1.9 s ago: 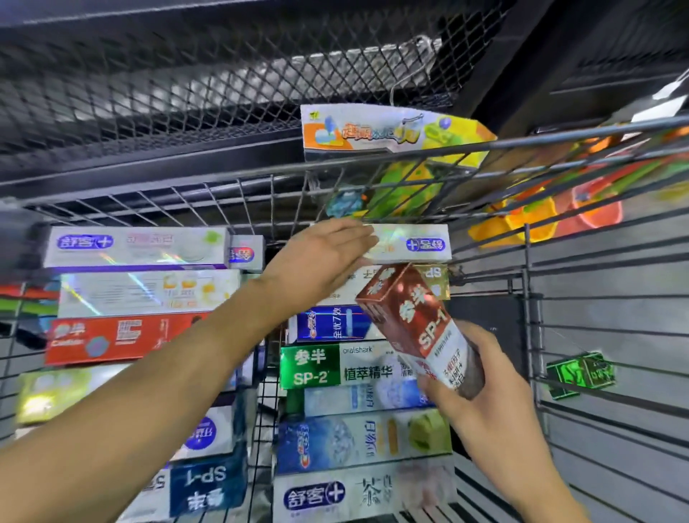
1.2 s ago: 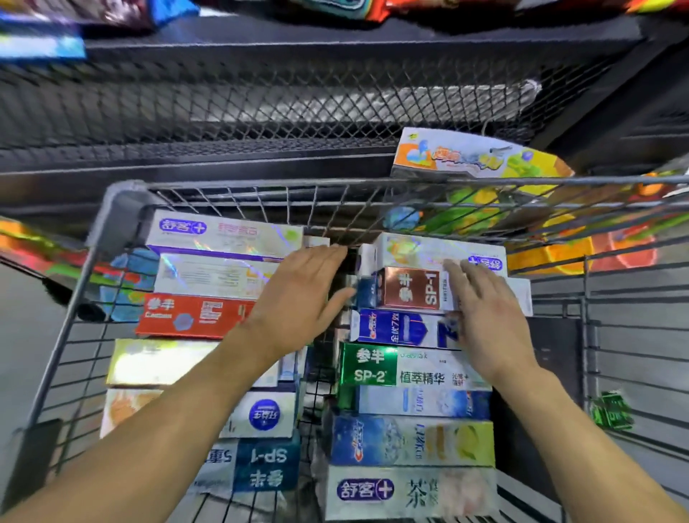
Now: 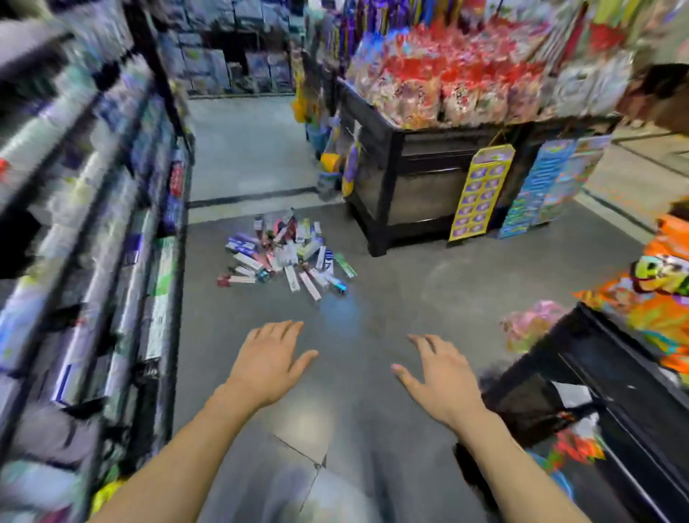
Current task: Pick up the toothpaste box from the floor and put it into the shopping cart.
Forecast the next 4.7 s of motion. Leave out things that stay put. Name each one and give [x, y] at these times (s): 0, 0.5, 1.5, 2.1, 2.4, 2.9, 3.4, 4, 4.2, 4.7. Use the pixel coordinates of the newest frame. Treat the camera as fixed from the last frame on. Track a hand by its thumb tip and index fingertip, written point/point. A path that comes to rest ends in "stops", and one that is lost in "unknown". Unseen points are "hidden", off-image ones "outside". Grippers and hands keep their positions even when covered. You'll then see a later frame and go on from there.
white toothpaste box with round blue logo: [310, 286] [310, 286] [310, 286] [310, 286] [311, 285] [310, 279] [326, 207] [366, 107] [380, 98] [428, 141]
white and blue SP-4 toothpaste box: [334, 281] [334, 281] [334, 281] [334, 281] [332, 279] [332, 270] [342, 204] [390, 106] [402, 101] [437, 146]
left hand: [313, 350]/[297, 330] [286, 254]/[273, 249] [308, 237]/[302, 239] [315, 282]/[308, 278] [319, 286]/[305, 280] [310, 279]/[307, 278] [331, 204]/[326, 205] [375, 105]/[371, 108] [391, 96]/[390, 101] [431, 135]/[447, 148]
right hand: [395, 363]/[410, 341] [341, 265]/[352, 254] [335, 241]/[341, 238] [332, 286]/[338, 281] [333, 285]/[338, 284] [331, 272]/[333, 272] [339, 205]/[342, 209] [379, 114]/[390, 117] [389, 111]/[406, 114] [426, 155]/[449, 164]

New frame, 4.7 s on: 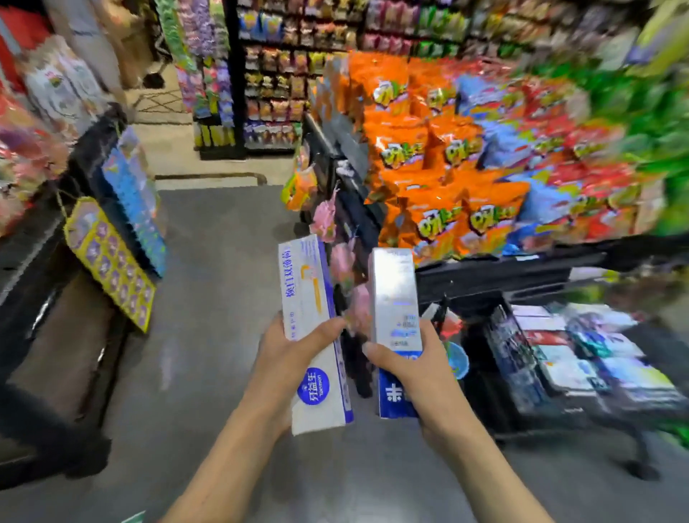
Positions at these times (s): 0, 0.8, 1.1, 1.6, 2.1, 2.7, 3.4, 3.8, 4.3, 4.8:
white toothpaste box with round blue logo: [314, 334] outside outside [678, 307] [634, 328] [615, 330] [615, 330] [615, 330] hidden hidden
white and blue SP-4 toothpaste box: [396, 332] outside outside outside outside outside [635, 337] [682, 326] hidden hidden
left hand: [341, 328]/[324, 309] outside outside [687, 321]/[672, 308] [634, 339]/[621, 316] [610, 330]/[596, 318] [607, 340]/[586, 331] [597, 332]/[569, 322] outside outside
right hand: [364, 352]/[387, 325] outside outside outside outside outside/[685, 332] [652, 356]/[637, 340] [631, 338]/[618, 327] [546, 456]/[501, 427] outside

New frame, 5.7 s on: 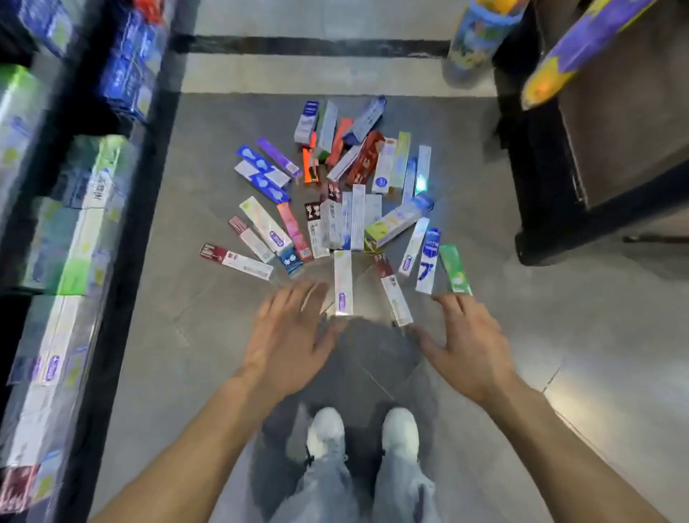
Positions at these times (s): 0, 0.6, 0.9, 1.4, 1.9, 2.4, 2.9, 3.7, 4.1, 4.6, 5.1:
iridescent white toothpaste box with purple logo: [343, 283] [343, 283] [344, 283] [339, 296] [491, 224] hidden hidden hidden hidden hidden hidden
dark red and white SP-1 toothpaste box: [392, 289] [392, 289] [388, 286] [390, 297] [678, 219] hidden hidden hidden hidden hidden hidden
left hand: [338, 320]/[320, 297] [352, 305]/[335, 287] [356, 294]/[335, 285] [354, 307]/[333, 296] [624, 248]/[453, 200] unknown
right hand: [412, 325]/[432, 296] [386, 310]/[399, 292] [383, 301]/[399, 290] [387, 304]/[394, 300] [676, 235]/[617, 227] unknown

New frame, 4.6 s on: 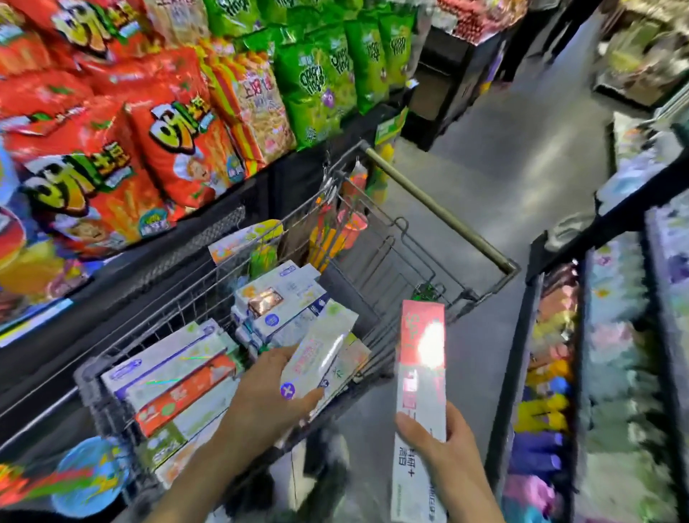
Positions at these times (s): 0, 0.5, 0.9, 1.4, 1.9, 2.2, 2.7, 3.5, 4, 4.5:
iridescent white toothpaste box with purple logo: [309, 364] [325, 328] [320, 336] [316, 334] [308, 341] [308, 341] [308, 341] hidden hidden hidden
dark red and white SP-1 toothpaste box: [421, 412] [394, 308] [376, 302] [358, 308] [330, 353] [326, 353] [318, 352] hidden hidden hidden
left hand: [323, 393]/[305, 352] [335, 340]/[314, 334] [312, 354]/[307, 333] [311, 347]/[309, 333] [270, 382]/[259, 367] [281, 378]/[267, 367] [265, 375]/[242, 369] unknown
right hand: [397, 430]/[407, 401] [381, 324]/[391, 315] [370, 309]/[372, 306] [356, 322]/[357, 306] [339, 354]/[318, 345] [332, 349]/[321, 343] [303, 352]/[298, 335] unknown

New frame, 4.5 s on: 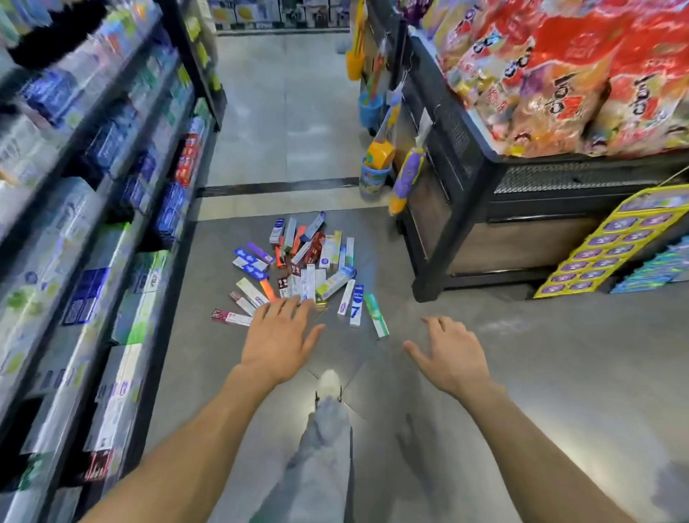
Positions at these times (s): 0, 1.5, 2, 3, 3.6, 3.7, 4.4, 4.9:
blue and white Crest 7 toothpaste box: [356, 305] [356, 305] [362, 305] [391, 133] [551, 148] [617, 207] hidden hidden
green toothpaste box: [376, 315] [376, 314] [386, 311] [437, 143] [608, 224] [676, 315] hidden hidden
left hand: [320, 322]/[304, 306] [361, 313]/[353, 305] [368, 310]/[358, 304] [405, 141]/[388, 142] [565, 185]/[547, 173] [635, 255]/[612, 232] unknown
right hand: [407, 341]/[426, 322] [371, 315]/[381, 316] [378, 308]/[388, 310] [417, 136]/[428, 142] [582, 203]/[606, 215] [651, 286]/[684, 297] unknown

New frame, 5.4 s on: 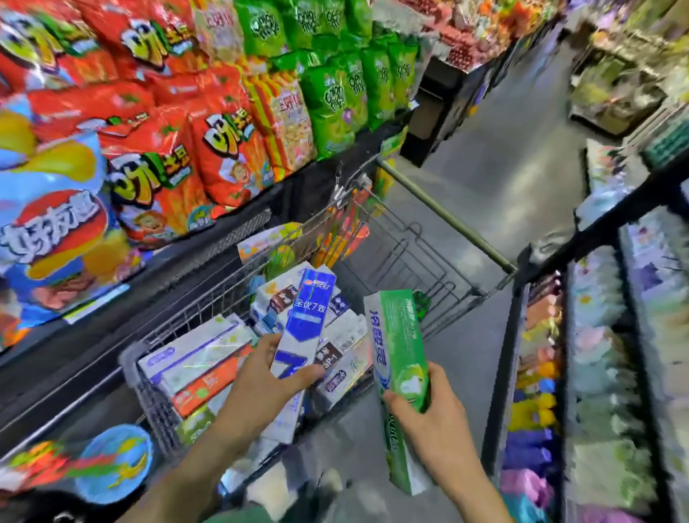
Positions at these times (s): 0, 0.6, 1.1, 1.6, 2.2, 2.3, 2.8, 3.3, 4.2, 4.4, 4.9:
blue and white Crest 7 toothpaste box: [298, 354] [297, 356] [307, 383] [284, 405] [267, 441] [265, 441] [272, 450] hidden hidden hidden hidden
green toothpaste box: [403, 388] [360, 334] [359, 355] [357, 355] [357, 355] [357, 355] hidden hidden hidden hidden hidden
left hand: [319, 371]/[299, 348] [312, 369]/[280, 360] [316, 404]/[289, 393] [294, 423]/[270, 402] [264, 454]/[253, 427] [261, 453]/[244, 429] outside unknown
right hand: [382, 394]/[402, 377] [376, 344]/[346, 329] [373, 355]/[349, 350] [351, 356]/[339, 341] [313, 392]/[308, 369] [304, 395]/[301, 372] [218, 455]/[197, 418] unknown

